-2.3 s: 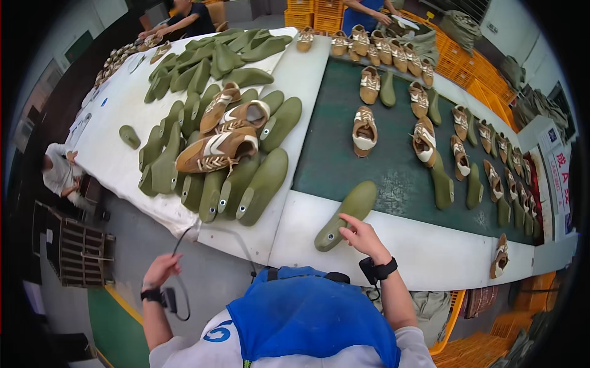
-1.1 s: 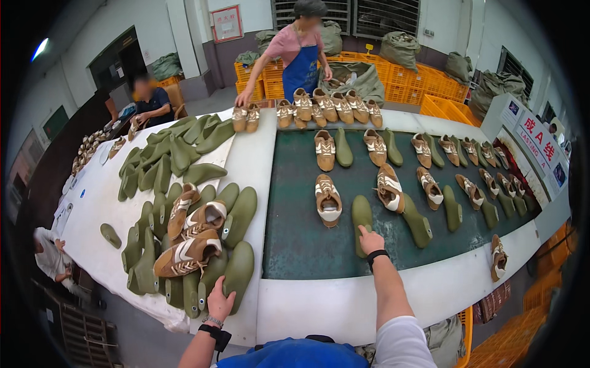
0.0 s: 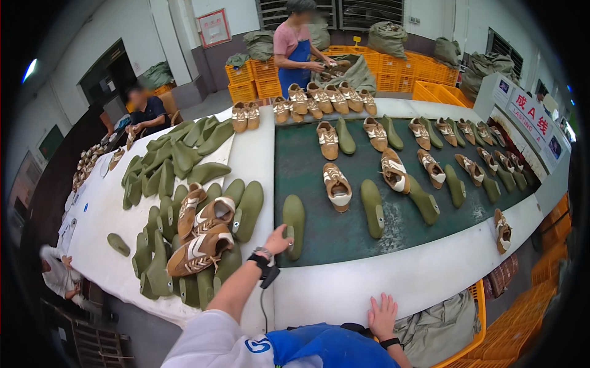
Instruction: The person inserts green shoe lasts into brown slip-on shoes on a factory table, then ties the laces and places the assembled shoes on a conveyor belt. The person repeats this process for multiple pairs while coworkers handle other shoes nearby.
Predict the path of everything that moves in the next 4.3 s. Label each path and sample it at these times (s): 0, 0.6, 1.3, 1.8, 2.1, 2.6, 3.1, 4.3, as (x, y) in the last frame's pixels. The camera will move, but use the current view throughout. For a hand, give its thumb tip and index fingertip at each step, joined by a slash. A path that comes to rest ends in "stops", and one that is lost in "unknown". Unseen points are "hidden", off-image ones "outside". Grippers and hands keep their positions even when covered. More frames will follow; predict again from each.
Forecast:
brown sneaker with white stripes: (200, 251) (196, 246) (206, 238) (199, 234) (256, 270) (319, 271) (301, 274) (320, 283)
brown sneaker with white stripes: (213, 215) (220, 221) (225, 217) (224, 205) (284, 257) (341, 270) (336, 270) hidden
brown sneaker with white stripes: (191, 209) (191, 209) (204, 202) (213, 181) (319, 253) (361, 285) (385, 272) (385, 272)
left hand: (290, 242)/(285, 225) (214, 221)/(209, 216) (210, 219)/(208, 217) (198, 219)/(197, 207) (291, 263)/(295, 258) (329, 268)/(339, 252) (286, 286)/(287, 264) (302, 292)/(297, 276)
right hand: (369, 313)/(373, 300) (369, 310)/(373, 297) (372, 306)/(376, 294) (372, 298)/(376, 285) (367, 276)/(373, 255) (360, 297)/(370, 281) (343, 286)/(352, 269) (324, 299)/(320, 292)

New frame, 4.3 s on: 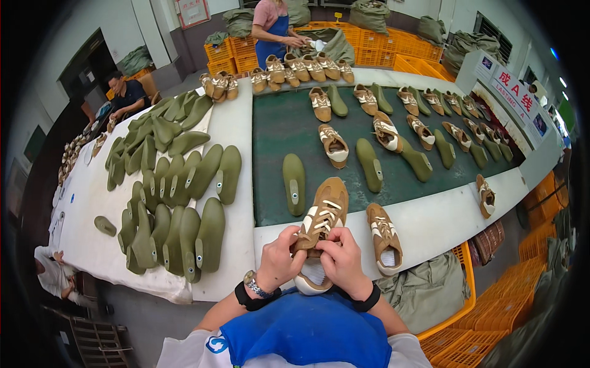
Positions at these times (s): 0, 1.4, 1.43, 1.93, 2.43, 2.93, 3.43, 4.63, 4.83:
green shoe last: (294, 184) (294, 184) (294, 184) (294, 184) (302, 177) (319, 179) stops
green shoe last: (190, 243) (190, 243) (190, 243) (188, 231) (188, 233) (191, 238) (209, 247) (204, 245) (204, 245)
green shoe last: (105, 225) (105, 225) (105, 225) (105, 225) (105, 225) (105, 225) (105, 225) (111, 229) (117, 235)
brown sneaker with white stripes: (320, 230) (278, 233) (276, 234) (276, 158) (292, 142) stops
left hand: (301, 246)/(295, 225) (268, 239)/(259, 215) (267, 240)/(257, 216) (209, 250)/(197, 240) (208, 249)/(197, 242) (216, 244)/(202, 241) (229, 243)/(217, 239) (118, 233)/(108, 228) (123, 245)/(112, 235)
right hand: (325, 250)/(320, 242) (288, 265)/(286, 250) (287, 261)/(284, 247) (274, 162)/(277, 156) (297, 191)/(293, 183) (336, 264)/(327, 241) (283, 265)/(270, 244) (233, 245)/(232, 230) (233, 248)/(233, 232)

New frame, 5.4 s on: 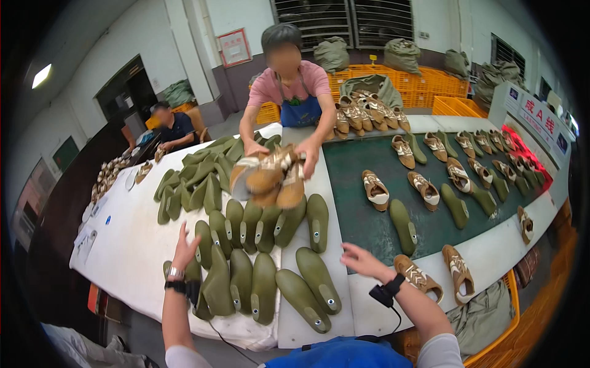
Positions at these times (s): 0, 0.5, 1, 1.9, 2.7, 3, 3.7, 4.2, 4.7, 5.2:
brown sneaker with white stripes: (247, 175) (253, 229) (267, 227) (361, 239) (431, 277) (388, 288) (342, 297) (346, 298) (374, 279) (358, 276)
brown sneaker with white stripes: (269, 172) (281, 235) (293, 229) (390, 237) (418, 303) (418, 303) (418, 303) (418, 303) (418, 303) (401, 296)
brown sneaker with white stripes: hidden (274, 206) (306, 208) (387, 208) (402, 279) (402, 279) (402, 279) (400, 279) (414, 276) (414, 276)
brown sneaker with white stripes: (292, 182) (302, 244) (329, 248) (400, 257) (450, 300) (436, 298) (438, 276) stops
left hand: (199, 237)/(183, 223) (254, 235)/(250, 230) (251, 220)/(264, 224) (357, 256)/(360, 199) (445, 266)/(448, 258) (398, 285)/(404, 269) (339, 300)/(332, 282) (351, 313)/(335, 288) (377, 294)/(370, 271) (346, 282)/(345, 269)
right hand: (340, 260)/(342, 246) (297, 233)/(314, 231) (290, 244)/(303, 239) (369, 280)/(368, 264) (449, 300)/(459, 282) (437, 295)/(448, 280) (434, 314)/(440, 296) (425, 294)/(425, 282) (453, 279)/(458, 273) (412, 295)/(415, 279)

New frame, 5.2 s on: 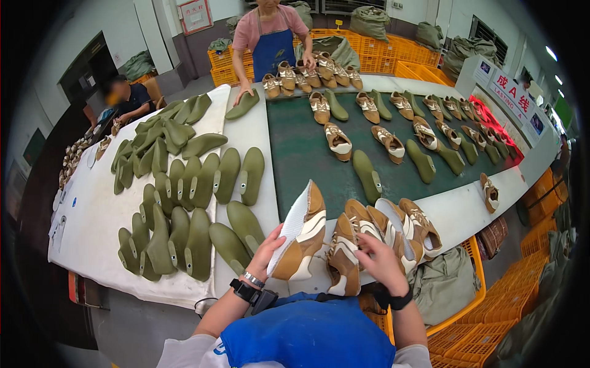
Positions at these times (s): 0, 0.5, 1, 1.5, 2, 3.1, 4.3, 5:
brown sneaker with white stripes: (299, 232) (243, 217) (263, 216) (288, 245) (294, 246) (298, 248) (271, 255) (225, 262)
brown sneaker with white stripes: (344, 255) (335, 244) (331, 242) stops
left hand: (284, 238)/(285, 224) (239, 231)/(250, 218) (250, 223)/(274, 225) (263, 248)/(276, 237) (269, 267)/(266, 243) (275, 266)/(282, 263) (247, 252)/(251, 253) (204, 260)/(206, 259)
right hand: (357, 255)/(360, 237) (337, 258)/(335, 241) (274, 247)/(277, 227) (278, 269)/(281, 245) (287, 262)/(285, 250) (295, 265)/(293, 246) outside (238, 198)/(242, 183)

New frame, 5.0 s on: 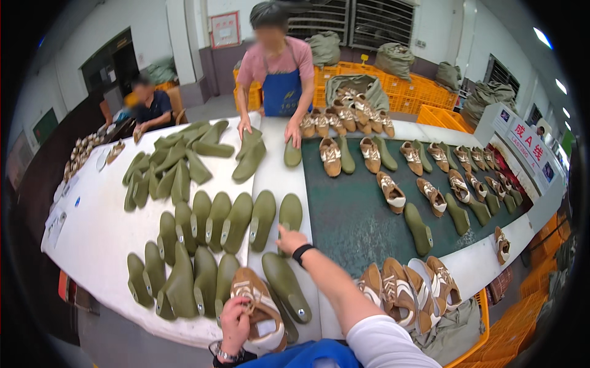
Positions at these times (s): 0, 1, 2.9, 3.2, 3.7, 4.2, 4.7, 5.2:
green shoe last: (290, 221) (373, 220) (387, 223) stops
green shoe last: (286, 286) (286, 286) (286, 286) (286, 286) (276, 281) (283, 283) (304, 295) (310, 287)
green shoe last: hidden hidden (268, 305) (267, 306) (256, 308) (265, 303) (282, 309) (285, 296)
green shoe last: (226, 283) (226, 283) (226, 283) (226, 283) (228, 288) (234, 295) (250, 297) (258, 296)
brown sneaker with white stripes: (256, 308) (267, 296) (359, 206) stops
left hand: (244, 313)/(248, 312) (267, 297)/(272, 295) (275, 306)/(276, 303) (279, 306)/(278, 301) (230, 311)/(219, 295) (231, 313)/(225, 293) (245, 315)/(251, 298) (257, 316)/(258, 295)
right hand: (276, 242)/(280, 226) (375, 243)/(372, 240) outside unknown

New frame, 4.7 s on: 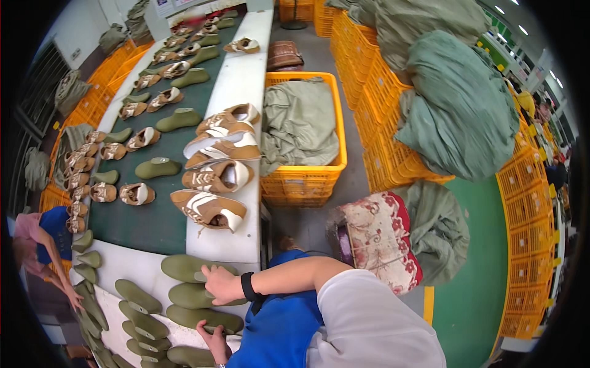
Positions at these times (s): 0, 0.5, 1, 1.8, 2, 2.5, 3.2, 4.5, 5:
green shoe last: (195, 270) (184, 263) (174, 269) (141, 232) stops
green shoe last: (201, 295) (181, 293) (177, 300) stops
green shoe last: (203, 319) (199, 312) (195, 318) (194, 318) (195, 318) (196, 318) (188, 322) stops
brown sneaker with white stripes: (208, 209) (208, 209) (208, 209) (208, 209) (208, 209) (207, 212) (191, 264) (184, 263) (185, 274)
left hand: (221, 327)/(203, 319) (221, 317)/(200, 312) (214, 299)/(196, 301) (209, 304)/(206, 305) (210, 305)/(206, 306) (211, 306)/(207, 306) (201, 262)/(177, 259) (193, 278)/(180, 278) (193, 288)/(182, 276)
right hand: (217, 301)/(216, 287) (212, 299)/(208, 282) (217, 281)/(207, 275) (168, 237)/(169, 237) (170, 234)/(171, 234) (190, 216)/(178, 212) (202, 248)/(176, 245) (203, 267)/(190, 265) (196, 267)/(176, 261)

